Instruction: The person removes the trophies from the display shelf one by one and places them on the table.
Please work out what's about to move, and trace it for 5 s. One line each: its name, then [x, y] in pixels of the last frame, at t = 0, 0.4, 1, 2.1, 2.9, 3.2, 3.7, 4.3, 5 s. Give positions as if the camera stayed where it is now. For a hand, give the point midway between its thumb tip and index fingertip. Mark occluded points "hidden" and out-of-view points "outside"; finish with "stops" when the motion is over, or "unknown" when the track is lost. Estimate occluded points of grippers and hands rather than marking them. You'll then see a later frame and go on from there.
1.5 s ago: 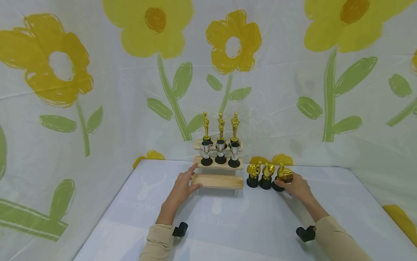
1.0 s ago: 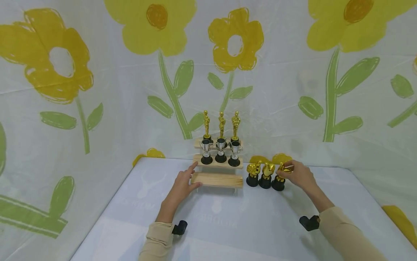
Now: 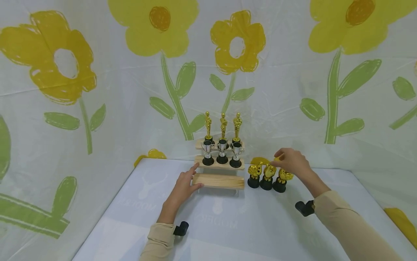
small silver cup trophy: [236, 155] [236, 155] [236, 155] [234, 154] [234, 155] [234, 157] [235, 162] [247, 172] [253, 185]
right hand: [272, 162] [259, 157] [239, 157] [231, 160] [231, 163] [230, 164] [231, 168] [243, 178] [250, 190]

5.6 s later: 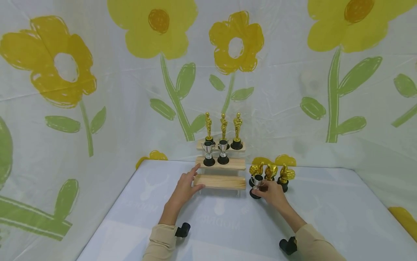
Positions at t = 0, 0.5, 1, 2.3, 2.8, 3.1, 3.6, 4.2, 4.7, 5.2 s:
right hand: [254, 191] [253, 189] [253, 189] [254, 189] [262, 194] [258, 200] [248, 194] [235, 172] [228, 155] [221, 153]

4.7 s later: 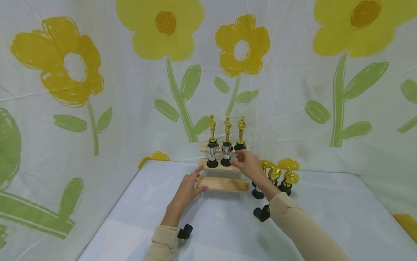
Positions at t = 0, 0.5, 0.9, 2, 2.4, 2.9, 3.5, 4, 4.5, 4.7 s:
small silver cup trophy: [227, 154] [226, 154] [225, 155] [226, 156] [226, 157] [226, 157] [226, 158] [230, 161] [243, 168] [253, 169]
right hand: [231, 157] [225, 155] [224, 156] [222, 161] [222, 161] [223, 161] [223, 162] [226, 165] [240, 172] [248, 174]

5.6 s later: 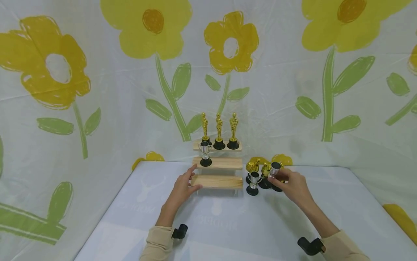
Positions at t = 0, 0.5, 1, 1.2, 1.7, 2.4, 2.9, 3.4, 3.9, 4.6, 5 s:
small silver cup trophy: [274, 173] [268, 185] stops
right hand: [270, 179] [265, 189] [264, 191] [264, 190] [264, 190] [264, 190] [264, 190] [266, 190] [271, 191] [269, 177] [259, 171]

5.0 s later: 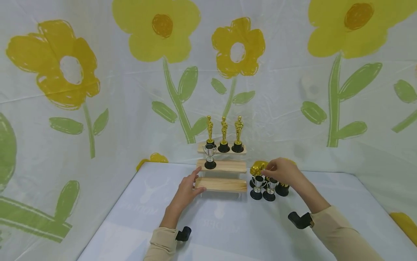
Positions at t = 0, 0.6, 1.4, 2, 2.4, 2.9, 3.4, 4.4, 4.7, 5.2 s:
small silver cup trophy: [210, 157] [210, 157] [210, 156] [208, 157] [209, 157] [209, 157] [211, 158] [235, 173] [244, 179] [263, 186]
right hand: [263, 174] [238, 170] [211, 160] [206, 161] [206, 162] [206, 163] [208, 164] [232, 179] [242, 186] [260, 192]

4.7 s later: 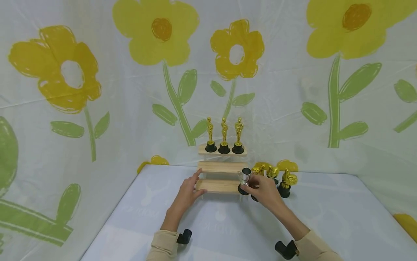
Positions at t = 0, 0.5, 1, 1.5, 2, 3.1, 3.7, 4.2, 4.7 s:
small silver cup trophy: [245, 181] [264, 188] [283, 195] [291, 196] [286, 194] stops
right hand: [242, 188] [261, 193] [279, 201] [288, 202] [284, 200] stops

